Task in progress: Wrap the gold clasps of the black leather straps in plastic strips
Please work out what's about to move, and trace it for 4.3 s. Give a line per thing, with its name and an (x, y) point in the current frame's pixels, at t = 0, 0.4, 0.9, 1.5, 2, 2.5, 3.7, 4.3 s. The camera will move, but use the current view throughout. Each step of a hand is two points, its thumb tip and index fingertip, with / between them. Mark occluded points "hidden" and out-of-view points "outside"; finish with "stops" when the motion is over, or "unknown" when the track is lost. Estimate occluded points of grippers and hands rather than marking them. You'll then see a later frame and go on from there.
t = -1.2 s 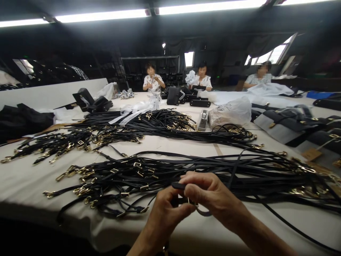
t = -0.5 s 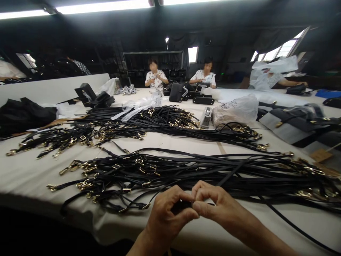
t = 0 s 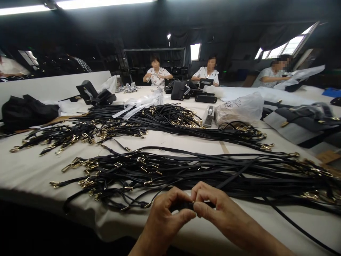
black leather strap with gold buckle and clasps: (192, 206) (189, 205) (189, 204) (207, 208) (214, 205) (217, 201) (209, 210) (212, 201)
left hand: (194, 214)/(191, 209) (191, 213)/(190, 206) (188, 200)/(179, 204) (169, 207)/(161, 221) (174, 192)/(162, 198) (173, 186)/(162, 191) (186, 195)/(183, 193) (189, 216)/(190, 206)
right hand: (193, 204)/(203, 217) (192, 206)/(204, 216) (185, 210)/(181, 207) (204, 205)/(195, 200) (216, 205)/(205, 210) (226, 200)/(221, 216) (213, 218)/(208, 225) (210, 199)/(212, 214)

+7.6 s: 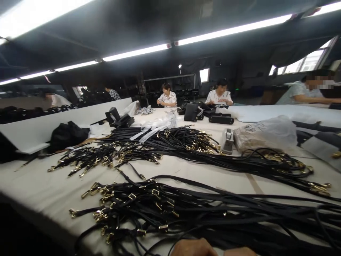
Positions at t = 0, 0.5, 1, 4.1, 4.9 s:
short black strap with gold buckle: hidden hidden (151, 159) (175, 194) (193, 238)
long black leather strap: hidden hidden hidden (209, 193) (259, 227)

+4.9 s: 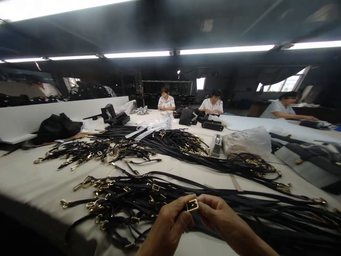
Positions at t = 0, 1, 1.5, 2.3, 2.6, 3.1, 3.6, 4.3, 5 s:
short black strap with gold buckle: (184, 216) (198, 225) (200, 231) (203, 227) (203, 226) (200, 228) (190, 217) (188, 217) (186, 218)
long black leather strap: (234, 206) (258, 217) (244, 218) (236, 224) (247, 235) (216, 198) (206, 207) (205, 216) (199, 209)
left hand: (191, 211)/(195, 196) (209, 228)/(198, 196) (216, 229)/(214, 234) (212, 224)/(212, 213) (208, 225)/(211, 204) (219, 236)/(206, 194) (201, 220)/(199, 215) (196, 217)/(199, 213) (196, 222)/(195, 217)
right hand: (196, 202)/(195, 213) (227, 187)/(210, 184) (247, 191)/(233, 186) (229, 212)/(218, 215) (224, 225)/(217, 218) (214, 220)/(205, 198) (205, 202)/(197, 192) outside/(201, 253) (202, 218)/(210, 229)

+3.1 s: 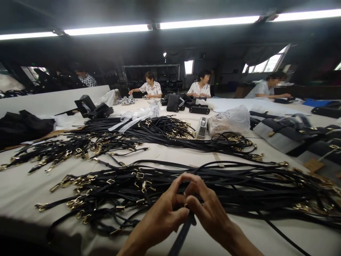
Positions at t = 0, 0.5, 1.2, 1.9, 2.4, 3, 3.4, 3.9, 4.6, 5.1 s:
short black strap with gold buckle: (178, 207) (169, 199) (167, 199) (164, 201) (164, 201) (167, 206) (167, 210) (165, 214) (164, 208) (168, 220)
long black leather strap: (194, 178) (185, 187) (181, 196) (177, 190) (175, 191) (177, 195) (177, 197) (175, 198) (173, 193) (176, 201)
left hand: (194, 211)/(186, 175) (179, 200)/(178, 195) (175, 198)/(178, 194) (174, 203)/(173, 198) (168, 208)/(167, 200) (173, 212)/(173, 205) (176, 219)/(174, 210) (175, 225)/(172, 210) (174, 215)/(167, 197) (172, 214)/(167, 226)
right hand: (190, 198)/(184, 179) (182, 183)/(177, 175) (172, 244)/(173, 232) (179, 198)/(186, 207) (175, 197)/(182, 206) (177, 201)/(182, 212) (180, 206)/(186, 216) (180, 212)/(185, 216) (176, 212)/(171, 208) (174, 218)/(170, 218)

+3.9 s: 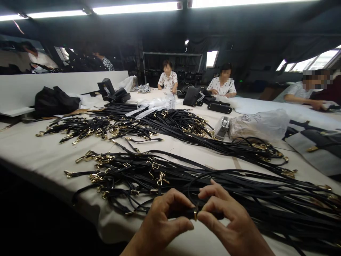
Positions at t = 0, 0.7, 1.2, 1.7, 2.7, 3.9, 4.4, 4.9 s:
short black strap with gold buckle: (184, 213) (184, 207) (188, 221) (195, 226) (196, 222) (196, 213) (196, 222) (199, 221)
long black leather strap: (194, 199) (195, 194) (199, 204) (220, 223) (240, 212) (252, 215) (261, 223) (266, 226)
left hand: (195, 228)/(193, 212) (197, 219)/(188, 196) (193, 216)/(186, 226) (185, 222)/(181, 242) (192, 224)/(190, 233) (188, 238)/(192, 216) (192, 234)/(195, 223) (207, 230)/(207, 221)
right hand: (200, 215)/(205, 221) (198, 216)/(194, 210) (198, 222)/(196, 222) (200, 231)/(201, 226) (214, 231)/(214, 237) (215, 215)/(214, 230) (221, 227)/(225, 240) (219, 231)/(224, 236)

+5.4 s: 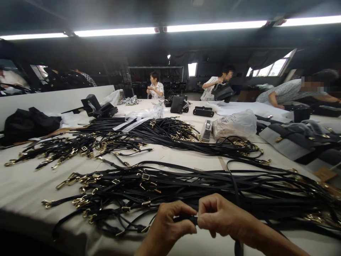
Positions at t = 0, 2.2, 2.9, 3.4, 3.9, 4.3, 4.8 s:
long black leather strap: hidden (199, 147) (196, 168) (175, 169) (190, 171) (178, 161) (185, 161)
left hand: (196, 231)/(196, 219) (172, 163)/(172, 164) (106, 160)/(108, 154) (76, 164)/(75, 159) (140, 148)/(149, 161) (150, 144)/(153, 150) (154, 145)/(153, 148)
right hand: (202, 225)/(204, 228) (193, 149)/(192, 150) (236, 176)/(236, 182) unknown

